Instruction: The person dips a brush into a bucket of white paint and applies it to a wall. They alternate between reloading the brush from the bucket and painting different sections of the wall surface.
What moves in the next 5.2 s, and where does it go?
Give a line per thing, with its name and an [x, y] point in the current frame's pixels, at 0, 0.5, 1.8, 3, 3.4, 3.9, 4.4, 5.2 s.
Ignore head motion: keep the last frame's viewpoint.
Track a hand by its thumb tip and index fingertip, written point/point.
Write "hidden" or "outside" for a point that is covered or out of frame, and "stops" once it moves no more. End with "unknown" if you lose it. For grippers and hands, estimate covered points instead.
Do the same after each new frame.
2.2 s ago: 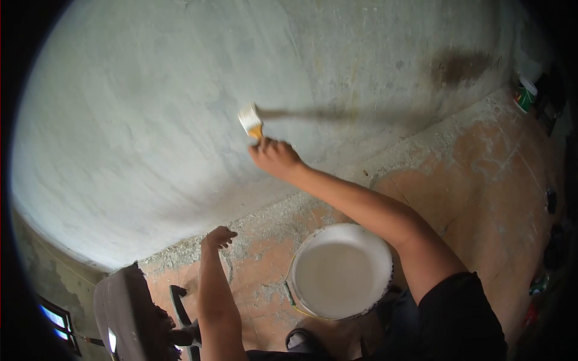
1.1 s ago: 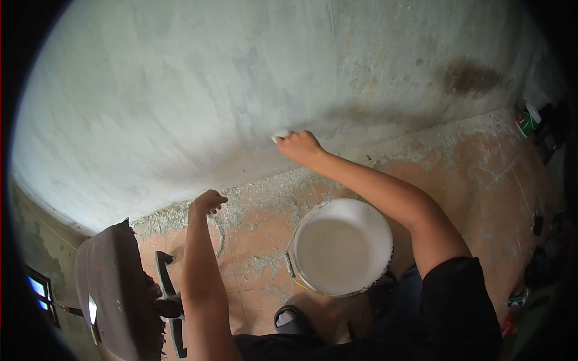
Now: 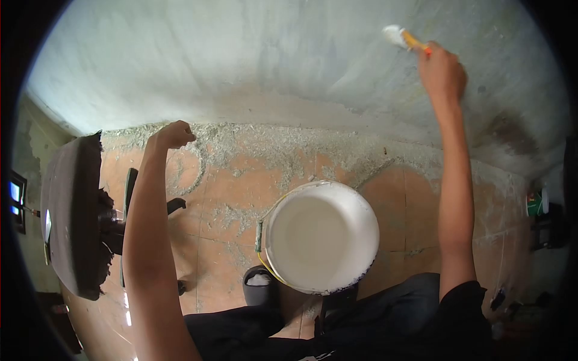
paintbrush with yellow-orange handle: [408, 40] [440, 31] [361, 107] [372, 106] [364, 112] [372, 96] [417, 50] [369, 124]
left hand: [194, 138]/[187, 139] [257, 135]/[247, 142] [251, 144]/[241, 146] [259, 140]/[250, 143] [264, 141]/[255, 145] [257, 140]/[248, 143] [263, 136]/[254, 138] [252, 137]/[243, 140]
right hand: [419, 48]/[429, 51] [448, 64]/[456, 54] [372, 112]/[376, 112] [379, 126]/[380, 116] [374, 117]/[378, 116] [384, 97]/[391, 98] [431, 60]/[439, 57] [372, 131]/[375, 125]

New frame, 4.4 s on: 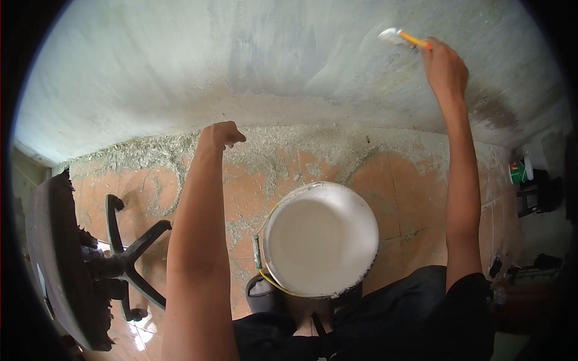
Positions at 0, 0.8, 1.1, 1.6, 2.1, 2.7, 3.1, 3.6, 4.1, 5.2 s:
paintbrush with yellow-orange handle: [407, 38] [355, 116] [359, 94] [394, 52] [352, 100] [350, 96] [422, 39] [440, 35] [409, 51] [378, 82]
left hand: [242, 142]/[233, 145] [231, 144]/[220, 148] [237, 144]/[228, 148] [240, 143]/[231, 145] [232, 146]/[227, 150] [228, 148]/[223, 150] [243, 142]/[234, 146] stops
right hand: [423, 48]/[430, 45] [359, 124]/[361, 117] [371, 105]/[369, 95] [397, 78]/[395, 68] [362, 121]/[358, 113] [363, 110]/[359, 103] [436, 64]/[431, 55] [440, 54]/[445, 45] [410, 73]/[415, 59] [391, 77]/[391, 72]

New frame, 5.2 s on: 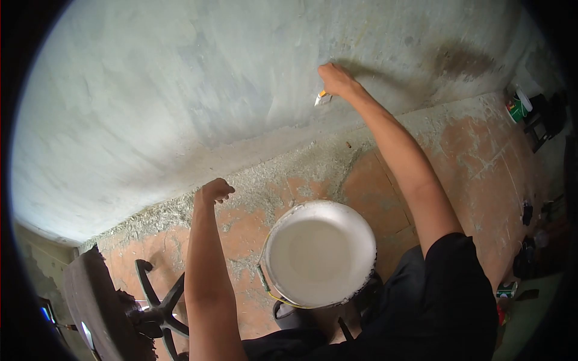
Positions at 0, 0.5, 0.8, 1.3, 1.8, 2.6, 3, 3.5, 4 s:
paintbrush with yellow-orange handle: [322, 94] [331, 40] [342, 50] [327, 121] [330, 32] [208, 104] [175, 67] [194, 131] [252, 147]
right hand: [332, 84]/[330, 79] [347, 35]/[347, 34] [359, 68]/[359, 59] [342, 126]/[335, 117] [354, 51]/[350, 38] [220, 114]/[216, 112] [204, 74]/[201, 76] [216, 137]/[207, 129] [263, 147]/[271, 143]

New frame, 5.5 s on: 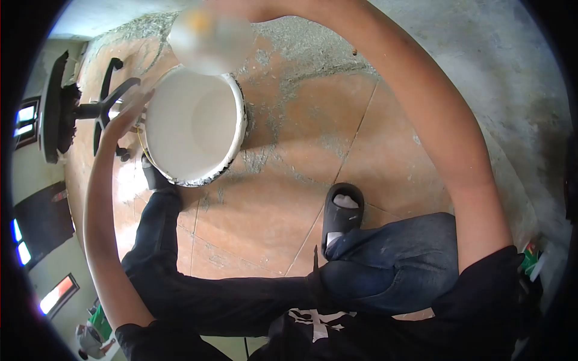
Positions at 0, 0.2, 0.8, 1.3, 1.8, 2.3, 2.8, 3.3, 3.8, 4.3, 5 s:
paintbrush with yellow-orange handle: [197, 27] [200, 16] [327, 78] [331, 122] [311, 136] [320, 122] [314, 123] [306, 124] [305, 127] [307, 118] [301, 121]
white paint bucket: [194, 125] [200, 128] [258, 138] [309, 149] stops
left hand: [151, 89]/[146, 90] [150, 95]/[147, 99] [207, 88]/[204, 91] [261, 83]/[259, 95] [269, 34]/[243, 38] [216, 41]/[206, 52] [258, 16]/[251, 21] [253, 19]/[247, 22] [260, 18]/[255, 19] [258, 20]/[250, 22] [265, 17]/[254, 20]
right hand: outside outside [332, 53]/[323, 59] [333, 108]/[329, 107] [331, 136]/[329, 138] [340, 120]/[342, 117] [334, 134]/[333, 128] [327, 139]/[322, 133] [326, 140]/[323, 135] [328, 130]/[325, 126] [320, 133]/[321, 131]

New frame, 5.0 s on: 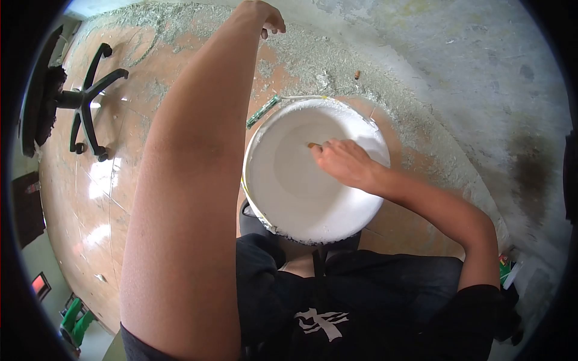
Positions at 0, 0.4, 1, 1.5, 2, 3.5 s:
paintbrush with yellow-orange handle: [311, 145] [327, 170] [329, 160] [326, 169] [356, 156] [398, 144]
right hand: [329, 159]/[330, 157] [340, 169]/[338, 169] [343, 162]/[344, 163] [341, 165]/[339, 162] [379, 161]/[379, 141] [414, 132]/[406, 138]

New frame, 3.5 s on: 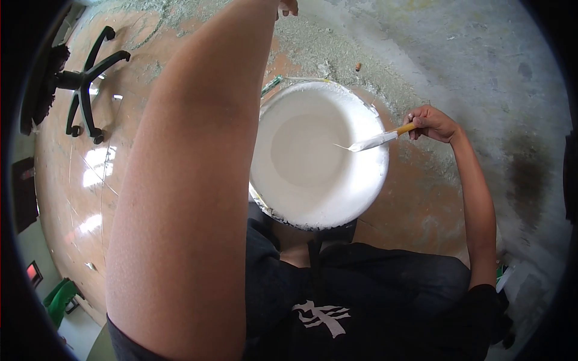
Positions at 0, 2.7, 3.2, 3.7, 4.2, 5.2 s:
paintbrush with yellow-orange handle: [397, 132] [389, 140] [386, 147] [392, 146] [384, 150] [383, 156]
left hand: [291, 12]/[289, 12] [290, 14]/[289, 14] [290, 15]/[279, 15] [288, 21]/[277, 20] stops
right hand: [414, 120]/[406, 126] [405, 144]/[406, 133] [405, 151]/[412, 143] [411, 150]/[402, 144] [405, 149]/[396, 145] [405, 155]/[396, 150]

